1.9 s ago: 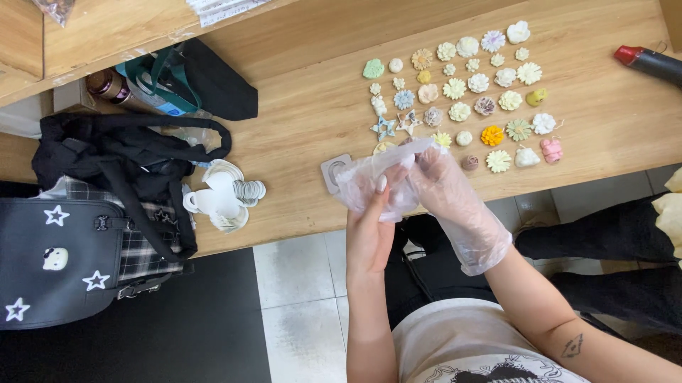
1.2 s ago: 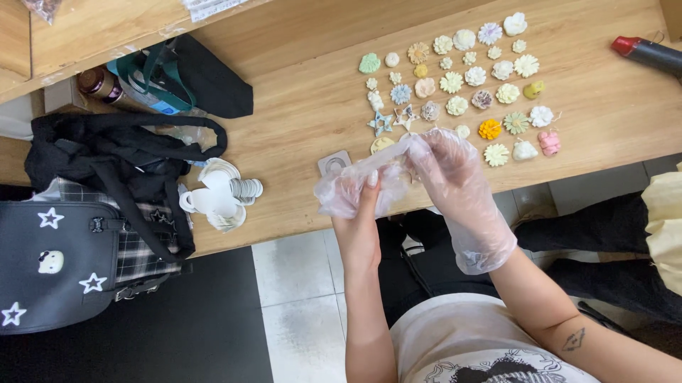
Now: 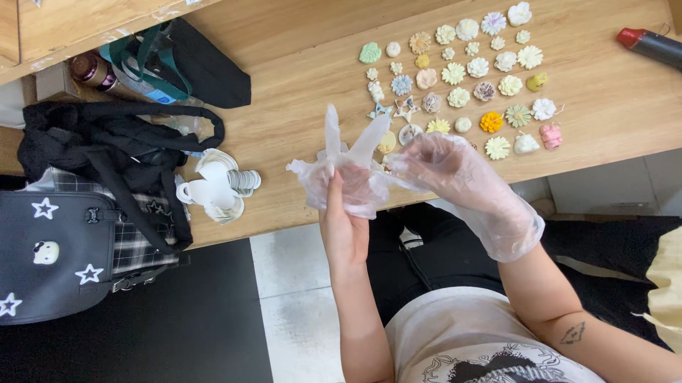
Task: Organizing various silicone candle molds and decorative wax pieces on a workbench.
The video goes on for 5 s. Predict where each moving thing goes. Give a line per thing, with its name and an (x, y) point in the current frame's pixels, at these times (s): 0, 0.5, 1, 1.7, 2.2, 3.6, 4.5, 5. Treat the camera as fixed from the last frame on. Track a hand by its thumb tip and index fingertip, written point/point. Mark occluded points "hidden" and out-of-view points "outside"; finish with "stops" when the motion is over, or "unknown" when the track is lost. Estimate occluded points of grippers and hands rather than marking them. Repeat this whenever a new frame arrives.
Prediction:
left hand: (335, 178)/(339, 164) (351, 181)/(348, 160) (399, 182)/(385, 169) (374, 169)/(363, 155) (366, 173)/(351, 157) (353, 182)/(348, 167) (375, 187)/(371, 168) (395, 183)/(383, 168)
right hand: (403, 168)/(402, 164) (408, 149)/(406, 153) (410, 137)/(415, 146) (402, 142)/(409, 131) (396, 167)/(394, 167) (386, 189)/(389, 191) (396, 180)/(395, 186) (392, 179)/(386, 174)

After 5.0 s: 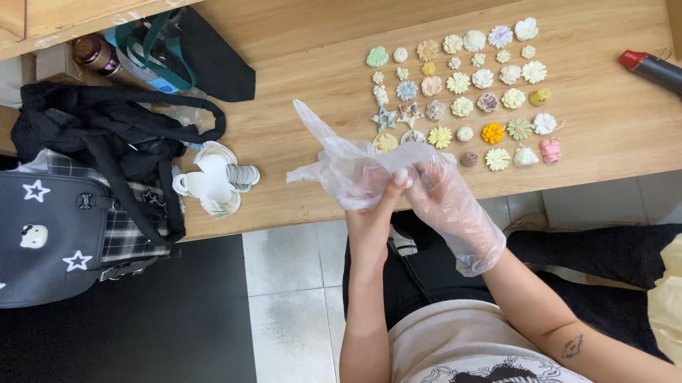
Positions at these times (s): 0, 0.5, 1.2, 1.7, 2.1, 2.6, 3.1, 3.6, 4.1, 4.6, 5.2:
left hand: (403, 182)/(390, 166) (373, 181)/(381, 164) (380, 184)/(361, 162) (379, 181)/(375, 179) (380, 178)/(373, 176) (382, 178)/(374, 158) (382, 173)/(385, 167) (349, 186)/(326, 143) (362, 172)/(337, 137) (331, 164)/(352, 146) (278, 155)/(308, 107)
right hand: (399, 178)/(394, 172) (396, 181)/(393, 180) (412, 171)/(405, 164) (409, 186)/(409, 164) (415, 178)/(416, 170) (429, 157)/(422, 162) (443, 136)/(442, 144) (451, 124)/(455, 119) (391, 178)/(392, 163) (372, 212)/(364, 204) (366, 220)/(364, 211)

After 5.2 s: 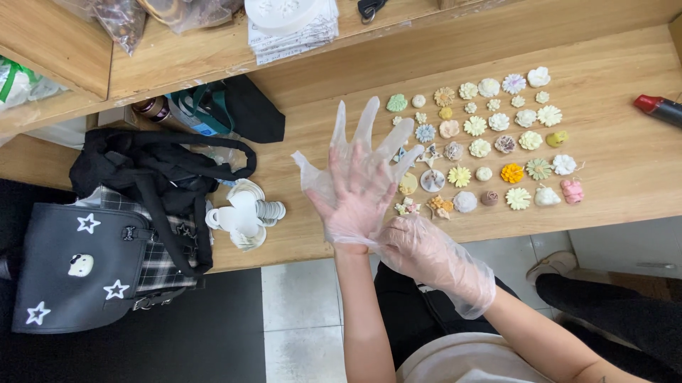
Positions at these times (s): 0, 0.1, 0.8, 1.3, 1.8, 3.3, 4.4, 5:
left hand: (302, 191)/(331, 149) (301, 183)/(333, 139) (356, 103)/(298, 80) (372, 107)/(314, 83) (366, 177)/(397, 138) (583, 222)/(558, 168) (450, 261)/(410, 257) (415, 230)/(380, 201)
right hand: (383, 252)/(381, 244) (384, 254)/(381, 244) (403, 244)/(418, 222) (400, 249)/(404, 244) (436, 183)/(414, 144) (653, 135)/(600, 78) (488, 197)/(492, 196) (463, 210)/(463, 205)

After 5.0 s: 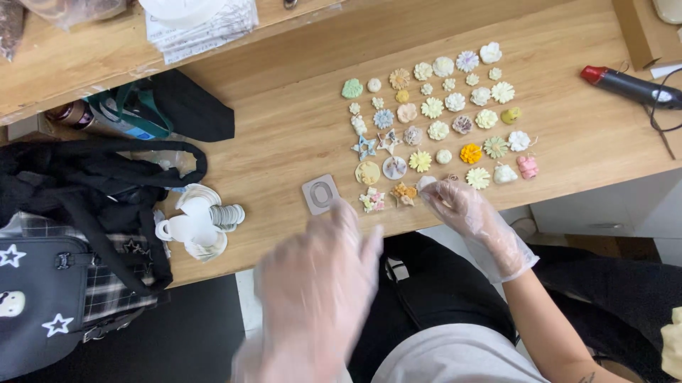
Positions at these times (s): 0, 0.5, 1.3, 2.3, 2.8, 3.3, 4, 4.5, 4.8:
gray square mold with oval cavity: (321, 194) (326, 187) (348, 199) (337, 202) stops
white rounded notched silicone mold: hidden hidden hidden hidden hidden hidden (359, 207) (300, 201) (298, 197)
left hand: (372, 237)/(333, 209) (347, 195)/(303, 174) (358, 219)/(342, 185) outside outside outside (352, 202)/(368, 186) (306, 203)/(297, 197) (308, 203)/(291, 197)
right hand: (427, 201)/(426, 194) (437, 205)/(437, 202) (439, 204)/(439, 201) outside outside unknown

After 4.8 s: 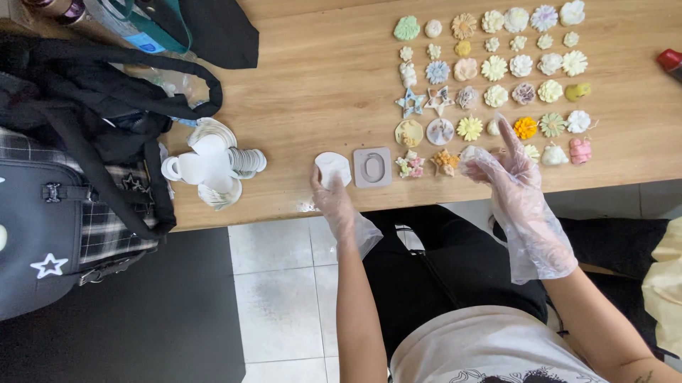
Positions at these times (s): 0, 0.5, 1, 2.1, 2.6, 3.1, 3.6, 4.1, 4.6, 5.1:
white rectangular mold with faint patterns: hidden hidden hidden hidden hidden hidden outside (440, 220) (353, 140) (311, 141)
white rectangular mold with rose cavities: hidden hidden hidden hidden hidden hidden outside (405, 223) (335, 242) (336, 240)
right hand: (484, 159)/(503, 124) (488, 155)/(506, 121) (530, 139)/(533, 115) unknown

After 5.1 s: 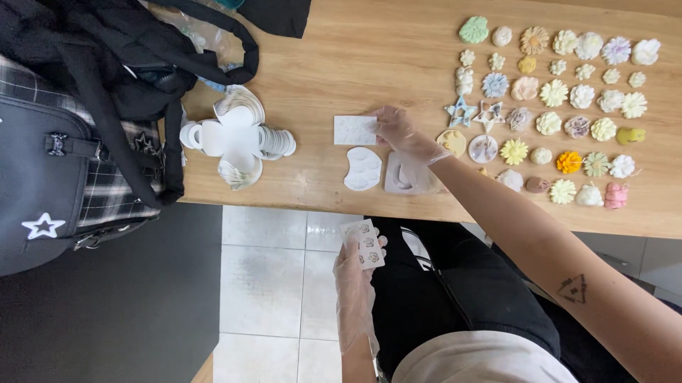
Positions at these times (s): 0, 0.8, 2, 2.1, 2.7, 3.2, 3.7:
white rectangular mold with faint patterns: (355, 130) (364, 133) (375, 134) stops
white rectangular mold with rose cavities: (363, 245) (363, 236) (324, 170) (325, 172) (319, 169) (314, 176) (314, 176)
stack of white petal-shaped paper cutouts: (234, 138) (234, 138) (234, 138) (234, 138) (234, 138) (243, 127) (246, 161)
left hand: (352, 235)/(364, 231) (352, 229)/(365, 224) (321, 170)/(322, 168) (323, 176)/(325, 181) (326, 177)/(332, 189) (247, 141)/(218, 163) (229, 192)/(212, 186)
right hand: (369, 125)/(366, 121) (381, 126)/(384, 124) (509, 225)/(504, 213) (508, 225)/(504, 213) (509, 229)/(505, 214) (495, 229)/(491, 217) (485, 228)/(484, 216)

